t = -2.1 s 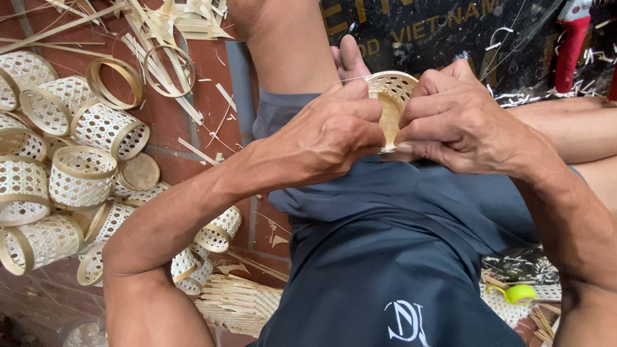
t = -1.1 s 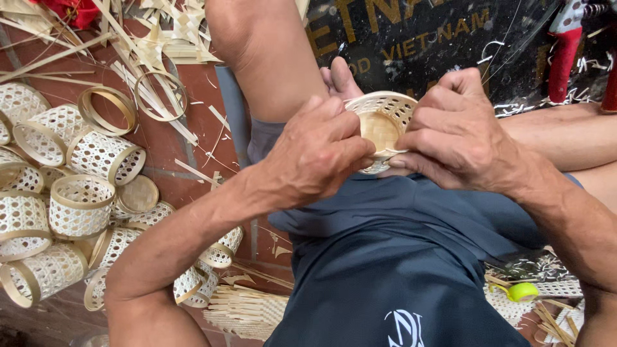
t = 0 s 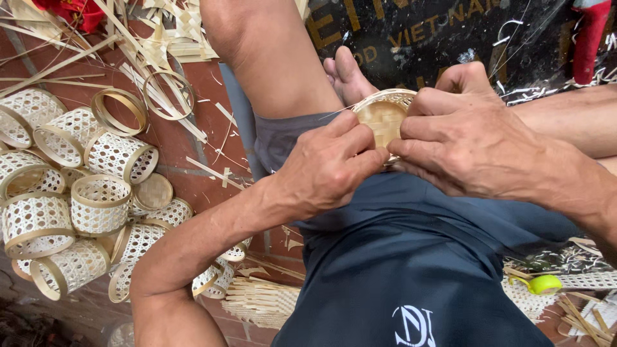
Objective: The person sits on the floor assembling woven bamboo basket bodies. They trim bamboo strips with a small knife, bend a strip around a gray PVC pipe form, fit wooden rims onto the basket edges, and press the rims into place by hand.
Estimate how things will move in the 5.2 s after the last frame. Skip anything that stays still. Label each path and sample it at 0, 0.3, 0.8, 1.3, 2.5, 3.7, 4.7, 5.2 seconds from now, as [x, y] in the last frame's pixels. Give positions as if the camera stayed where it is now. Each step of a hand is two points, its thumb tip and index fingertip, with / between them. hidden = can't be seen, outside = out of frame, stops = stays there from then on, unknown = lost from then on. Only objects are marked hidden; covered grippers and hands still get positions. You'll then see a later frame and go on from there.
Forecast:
small woven bamboo basket: [387, 125] [388, 125] [389, 126] [386, 130] [366, 139] [392, 114] [429, 55] [422, 68]
left hand: [369, 166]/[381, 154] [375, 165]/[381, 153] [382, 158]/[382, 148] [376, 162]/[380, 150] [365, 184]/[366, 180] [372, 143]/[379, 130] [415, 74]/[409, 33] [398, 54]/[415, 14]
right hand: [401, 165]/[402, 150] [420, 163]/[401, 151] [410, 157]/[406, 140] [407, 161]/[407, 147] [381, 183]/[377, 170] [410, 154]/[422, 145] [456, 45]/[473, 55] [446, 41]/[461, 54]

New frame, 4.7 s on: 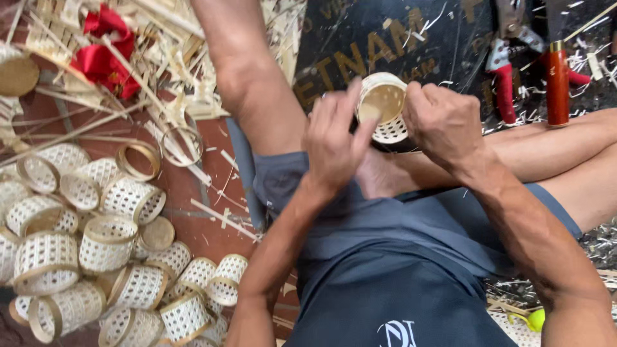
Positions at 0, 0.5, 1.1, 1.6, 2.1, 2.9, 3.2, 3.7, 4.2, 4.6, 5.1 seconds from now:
small woven bamboo basket: [384, 108] [383, 119] [378, 136] [374, 145] [381, 128] [381, 129] [382, 129] [385, 134] [393, 135] [395, 132] [393, 138]
left hand: [374, 121]/[363, 93] [364, 109]/[371, 81] [355, 136]/[364, 121] [353, 161]/[366, 155] [370, 111]/[375, 98] [372, 109]/[376, 100] [376, 113]/[384, 102] [361, 130]/[362, 120] [370, 144]/[366, 120] [373, 148]/[367, 118] [370, 123]/[380, 102]
right hand: [404, 101]/[417, 107] [398, 99]/[411, 108] [395, 144]/[405, 120] [384, 160]/[391, 151] [387, 109]/[388, 101] [394, 119]/[398, 105] [398, 118]/[395, 108] [412, 123]/[410, 118] [418, 138]/[423, 119] [427, 139]/[427, 121] [413, 137]/[415, 116]

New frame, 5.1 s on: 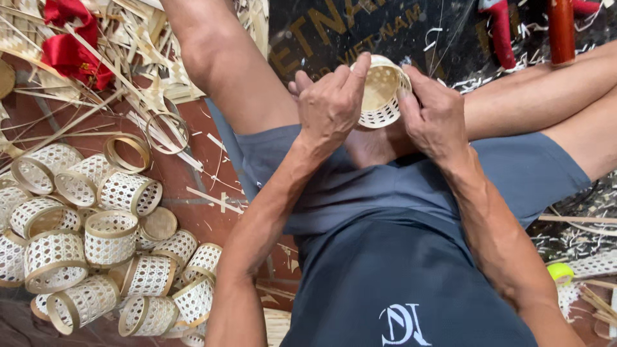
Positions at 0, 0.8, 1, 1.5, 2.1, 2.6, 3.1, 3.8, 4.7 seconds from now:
small woven bamboo basket: [381, 92] [364, 95] [361, 98] [363, 72] [369, 73] [368, 80] [375, 79] [379, 89] [383, 91]
left hand: [355, 78]/[362, 52] [358, 121]/[350, 106] [353, 126]/[348, 112] [338, 73]/[335, 48] [340, 92]/[335, 60] [347, 69]/[356, 36] [349, 79]/[342, 59] [365, 72]/[357, 70] [363, 86]/[359, 66]
right hand: [402, 88]/[403, 64] [386, 107]/[396, 95] [384, 113]/[392, 101] [390, 37]/[387, 35] [402, 64]/[400, 52] [387, 57]/[388, 52] [415, 62]/[414, 48] [387, 61]/[407, 65] [411, 77]/[410, 68]

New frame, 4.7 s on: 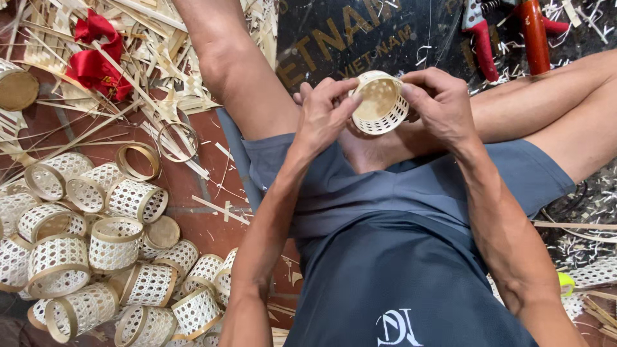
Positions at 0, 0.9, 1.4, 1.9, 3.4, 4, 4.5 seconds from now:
small woven bamboo basket: [379, 102] [389, 105] [389, 100] [381, 110] [377, 107] [366, 107] [363, 101]
left hand: [361, 97]/[357, 80] [376, 104]/[375, 100] [379, 114]/[370, 104] [366, 121]/[361, 117] [361, 115]/[363, 111] [350, 109]/[352, 114] [345, 108]/[347, 108]
right hand: [404, 90]/[402, 82] [396, 98]/[405, 100] [404, 103]/[408, 95] [399, 119]/[407, 115] [397, 116]/[401, 110] [377, 114]/[385, 113] [369, 103]/[384, 103]

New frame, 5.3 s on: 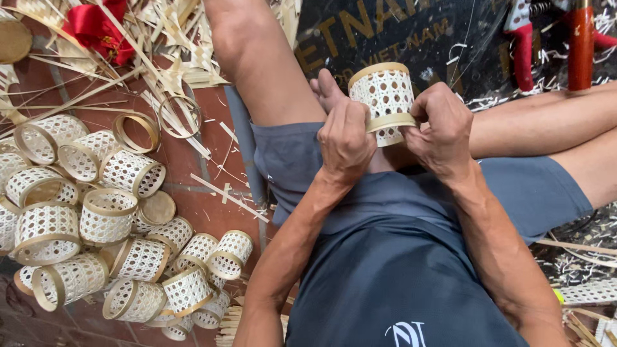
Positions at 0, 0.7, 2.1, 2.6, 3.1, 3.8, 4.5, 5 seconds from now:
small woven bamboo basket: [384, 102] [375, 105] [391, 92] [397, 98] [391, 99] [391, 96] [396, 99] [392, 104]
left hand: [358, 118]/[363, 113] [362, 115]/[361, 116] [369, 105]/[358, 105] [376, 104]/[381, 105] [369, 110]/[372, 112] [369, 87]/[362, 76] [371, 83]/[372, 78] [367, 86]/[369, 84]
right hand: [404, 110]/[418, 109] [382, 115]/[398, 116] [412, 101]/[430, 98] [415, 108]/[421, 109] [413, 112]/[417, 112] [403, 90]/[421, 75] [428, 87]/[423, 83] [416, 91]/[417, 86]

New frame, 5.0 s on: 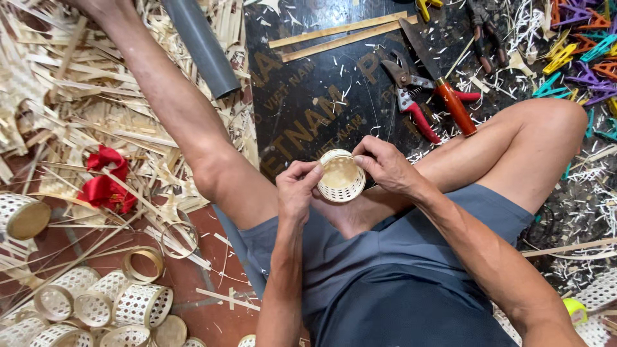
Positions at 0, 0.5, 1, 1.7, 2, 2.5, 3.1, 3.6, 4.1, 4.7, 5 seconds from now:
small woven bamboo basket: [339, 176] [331, 156] stops
stack of bamboo rim rings: [144, 264] [144, 264] [144, 264] [144, 264] [144, 264] [144, 264] [144, 264] [144, 264] [141, 254] [137, 243] [143, 242]
long thin bamboo strip: hidden hidden hidden [48, 218] [47, 214] [53, 198] outside hidden hidden hidden hidden
left hand: [320, 167]/[322, 165] [309, 175]/[312, 171] [256, 184]/[256, 179] [89, 209]/[83, 206] [55, 199]/[61, 202] [72, 206]/[70, 202] [62, 215]/[65, 214] outside [58, 157]/[63, 156] [110, 234]/[115, 232] [109, 231]/[113, 234]
right hand: [357, 160]/[357, 157] [376, 153]/[376, 152] [408, 123]/[407, 123] [401, 101]/[399, 100] [395, 99]/[395, 100] [388, 103]/[392, 100] [393, 108]/[397, 105] [393, 115]/[399, 113] [391, 112]/[392, 109] [386, 104]/[387, 102] [389, 107]/[390, 103]

